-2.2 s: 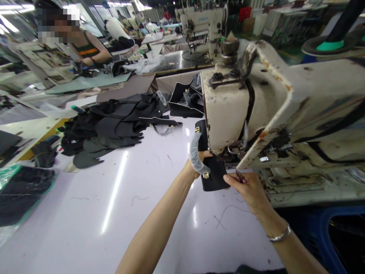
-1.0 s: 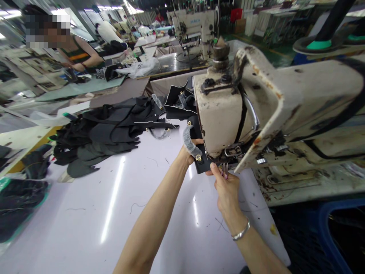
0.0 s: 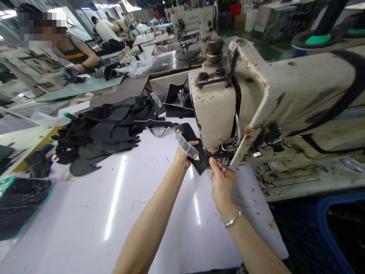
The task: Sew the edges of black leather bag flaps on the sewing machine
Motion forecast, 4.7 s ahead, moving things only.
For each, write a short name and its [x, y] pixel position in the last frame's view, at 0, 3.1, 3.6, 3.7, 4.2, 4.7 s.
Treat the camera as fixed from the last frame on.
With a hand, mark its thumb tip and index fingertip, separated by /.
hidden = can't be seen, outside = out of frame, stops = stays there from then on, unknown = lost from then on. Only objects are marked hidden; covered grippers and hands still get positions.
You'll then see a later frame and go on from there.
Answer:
black leather bag flap with wrapped handle: [193, 148] [186, 173] [189, 174] [191, 174] [186, 169] [184, 171]
pink thread snips: [221, 167] [233, 174] [232, 173] [233, 173] [231, 172] [223, 168]
right hand: [210, 158]/[220, 175] [219, 170]/[217, 180] [217, 167]/[215, 177] [217, 166]/[215, 176] [217, 160]/[213, 173] [214, 158]/[206, 168]

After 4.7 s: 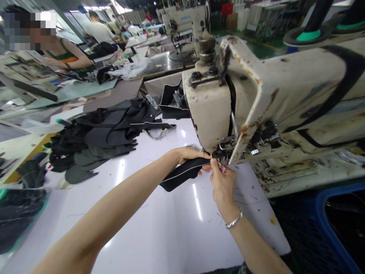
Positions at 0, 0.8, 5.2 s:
black leather bag flap with wrapped handle: [184, 173] [214, 207] [194, 161]
right hand: [212, 157]/[206, 168] [215, 160]/[219, 173] outside

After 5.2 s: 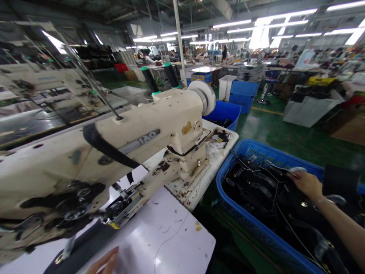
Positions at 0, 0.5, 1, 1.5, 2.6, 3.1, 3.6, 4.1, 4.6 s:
black leather bag flap with wrapped handle: [297, 194] [200, 228] outside [89, 268] [83, 234] [80, 234] [78, 240] [77, 247] [81, 260]
pink thread snips: hidden [229, 173] outside [136, 248] [125, 221] [121, 226] [113, 232] [115, 231] [121, 230]
right hand: [288, 173]/[291, 177] [208, 184]/[214, 181] unknown

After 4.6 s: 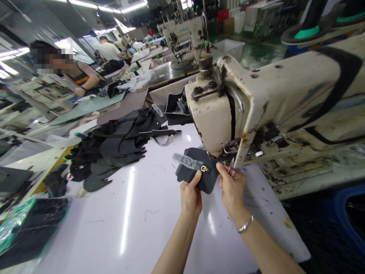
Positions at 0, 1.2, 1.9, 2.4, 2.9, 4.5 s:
black leather bag flap with wrapped handle: [184, 174] [184, 174] [187, 146] [156, 146] [164, 165] hidden
black leather bag flap with wrapped handle: [200, 168] [210, 181] [201, 183] stops
pink thread snips: [232, 170] [241, 172] hidden hidden [207, 172] [258, 174]
left hand: [202, 170]/[200, 168] [242, 202]/[246, 221] [192, 141]/[192, 149] [153, 147]/[160, 155] [167, 142]/[164, 156] [232, 195]/[234, 200]
right hand: [217, 163]/[224, 178] [226, 167]/[231, 179] unknown

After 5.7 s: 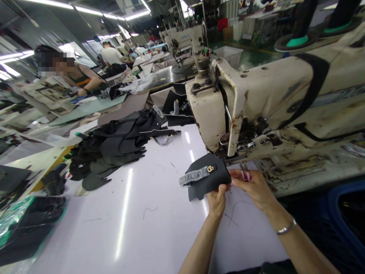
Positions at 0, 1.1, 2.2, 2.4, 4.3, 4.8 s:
black leather bag flap with wrapped handle: [208, 176] [206, 176] [196, 180] [195, 177] [194, 171] [192, 176]
pink thread snips: [246, 173] [239, 176] [243, 179] [242, 175] [230, 168] [226, 165]
left hand: [224, 179]/[226, 188] [222, 178]/[228, 191] [220, 162]/[217, 158] [220, 160]/[218, 160] [216, 159]/[216, 161] [213, 157]/[211, 155]
right hand: [228, 181]/[226, 174] [227, 177]/[230, 190] [227, 176]/[234, 189] [226, 174]/[233, 186] [216, 160]/[214, 172] [215, 159]/[220, 174]

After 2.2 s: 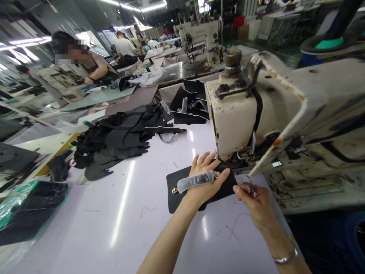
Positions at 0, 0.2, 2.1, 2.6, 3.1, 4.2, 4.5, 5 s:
black leather bag flap with wrapped handle: [200, 186] [199, 184] [198, 176] [196, 182] [209, 203] [238, 217] [236, 215] [233, 208]
pink thread snips: [252, 192] [251, 188] [238, 178] [234, 174] [237, 175] [252, 191] [252, 194] [254, 194]
left hand: [228, 170]/[224, 165] [228, 168]/[225, 167] [223, 166]/[222, 167] [220, 164]/[218, 161] [222, 164]/[219, 163] [213, 228]/[219, 221] [227, 210]/[226, 194] [235, 204]/[231, 189]
right hand: [234, 187]/[240, 201] [233, 184]/[239, 198] [224, 168]/[220, 180] [222, 166]/[227, 183] [224, 168]/[227, 183] [231, 196]/[231, 199] [230, 198]/[228, 194] [234, 199]/[235, 199]

